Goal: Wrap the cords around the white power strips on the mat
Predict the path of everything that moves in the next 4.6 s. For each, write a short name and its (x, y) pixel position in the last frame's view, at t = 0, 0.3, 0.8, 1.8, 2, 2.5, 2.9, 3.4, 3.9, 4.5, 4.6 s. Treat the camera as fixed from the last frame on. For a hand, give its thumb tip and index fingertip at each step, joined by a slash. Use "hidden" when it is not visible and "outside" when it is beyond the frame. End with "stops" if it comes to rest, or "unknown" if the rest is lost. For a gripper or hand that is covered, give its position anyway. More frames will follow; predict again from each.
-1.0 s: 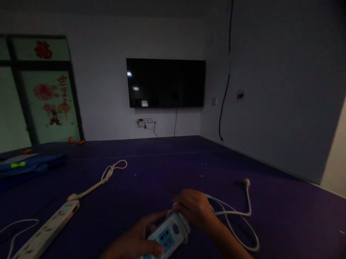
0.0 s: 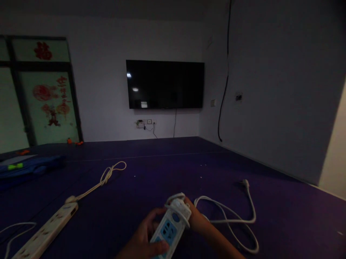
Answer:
white power strip with blue sockets and cord: (170, 230) (161, 223) (153, 220) (150, 216) (151, 215) (156, 206) (156, 206) (153, 202) (148, 199) (155, 197) (156, 197)
left hand: (166, 249)/(170, 213) (162, 225)/(152, 195) (157, 209)/(142, 192) (155, 207)/(141, 189) (156, 209)/(142, 190) (158, 216)/(148, 196) (157, 216)/(149, 199) (153, 212)/(148, 194) (150, 201)/(140, 184) (153, 209)/(150, 192) (153, 210)/(152, 193)
right hand: (171, 211)/(168, 209) (176, 212)/(166, 210) (171, 210)/(165, 212) (174, 203)/(169, 205) (174, 205)/(169, 204) (174, 205)/(166, 193) (176, 207)/(166, 194) (172, 201)/(170, 201) (172, 200)/(172, 205) (171, 201)/(167, 206) (171, 201)/(167, 205)

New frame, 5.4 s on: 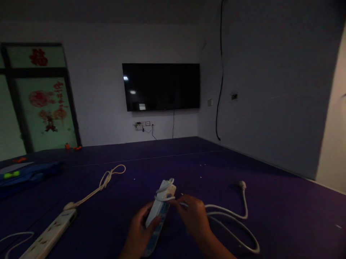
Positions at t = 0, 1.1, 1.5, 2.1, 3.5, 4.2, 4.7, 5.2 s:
white power strip with blue sockets and cord: (159, 212) (150, 200) (152, 203) (160, 215) (166, 215) (144, 206) (119, 194) (135, 202)
left hand: (160, 216)/(158, 203) (154, 209)/(145, 201) (150, 214)/(146, 198) (154, 229)/(158, 204) (164, 239)/(161, 207) (141, 201)/(149, 203) (116, 194)/(123, 189) (133, 197)/(142, 199)
right hand: (172, 200)/(175, 207) (172, 223)/(162, 222) (162, 225)/(162, 227) (171, 216)/(169, 219) unknown

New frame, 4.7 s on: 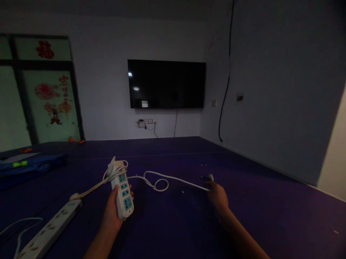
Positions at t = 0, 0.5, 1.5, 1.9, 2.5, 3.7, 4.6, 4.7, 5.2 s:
white power strip with blue sockets and cord: (122, 189) (138, 196) (103, 184) (127, 190) (149, 207) (153, 200) (159, 201) (160, 201) (161, 206)
left hand: (120, 188)/(126, 184) (136, 191)/(145, 194) (98, 184)/(106, 178) (125, 187)/(133, 186) unknown
right hand: (211, 191)/(204, 184) (176, 200)/(172, 181) (269, 181)/(264, 189) (254, 179)/(261, 174) (169, 199)/(162, 203) (169, 207)/(167, 213) (160, 207)/(159, 209) (161, 206)/(160, 210) (167, 199)/(166, 208)

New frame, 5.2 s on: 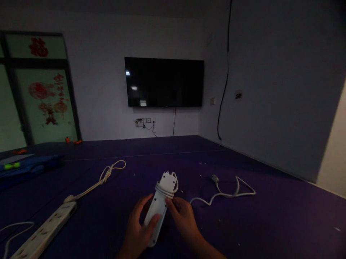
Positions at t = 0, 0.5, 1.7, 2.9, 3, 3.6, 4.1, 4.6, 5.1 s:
white power strip with blue sockets and cord: (159, 206) (159, 208) (149, 198) (156, 196) (156, 196) (158, 200) (161, 199) (161, 206) (161, 210)
left hand: (156, 214)/(151, 198) (150, 201)/(163, 210) (143, 196)/(152, 213) (153, 208)/(146, 203) (154, 209)/(146, 202) (151, 210)/(145, 199) (156, 218)/(150, 199) (156, 210)/(155, 201) (154, 205)/(163, 209)
right hand: (166, 199)/(165, 209) (167, 200)/(164, 206) (163, 204)/(167, 213) (163, 208)/(164, 215) (163, 209)/(163, 216) (162, 204)/(169, 220) (166, 199)/(173, 215) (168, 197)/(176, 212) (168, 197)/(169, 209)

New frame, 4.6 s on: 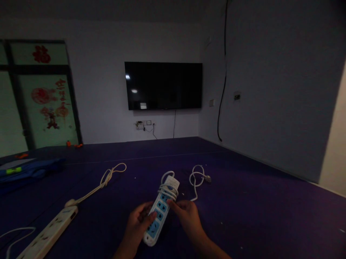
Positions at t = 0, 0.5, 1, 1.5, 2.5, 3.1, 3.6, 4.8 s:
white power strip with blue sockets and cord: (162, 209) (162, 213) (157, 217) (152, 211) (154, 208) (159, 202) (162, 202) (162, 215)
left hand: (157, 213)/(156, 204) (155, 208)/(164, 212) (153, 207)/(165, 224) (150, 204)/(157, 215) (155, 208)/(156, 214) (162, 216)/(157, 202) (158, 218)/(152, 200) (149, 208)/(172, 231)
right hand: (169, 200)/(177, 215) (169, 199)/(170, 212) (166, 203)/(168, 216) (174, 202)/(171, 216) (177, 205)/(177, 215) (172, 208)/(171, 219) (159, 215)/(159, 214) (164, 209)/(163, 211)

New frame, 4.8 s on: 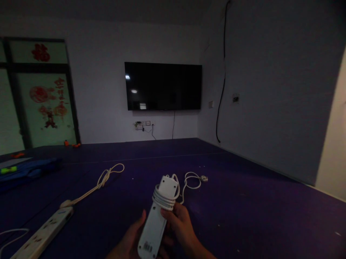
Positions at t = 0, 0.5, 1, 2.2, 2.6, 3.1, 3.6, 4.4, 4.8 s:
white power strip with blue sockets and cord: (158, 217) (156, 216) (151, 208) (152, 199) (156, 202) (161, 203) (161, 204) (153, 211) (142, 199)
left hand: (146, 209)/(168, 233) (147, 207)/(162, 234) (143, 203)/(160, 221) (153, 213)/(152, 212) (155, 217)/(152, 209) (157, 220)/(150, 204) (160, 223)/(155, 207) (143, 208)/(156, 233) (136, 200)/(150, 212)
right hand: (161, 211)/(159, 212) (160, 210)/(157, 210) (171, 196)/(168, 216) (166, 206)/(170, 218) (163, 213)/(168, 220) (159, 211)/(165, 220) (162, 206)/(162, 210) (160, 211)/(159, 217) (166, 201)/(169, 214)

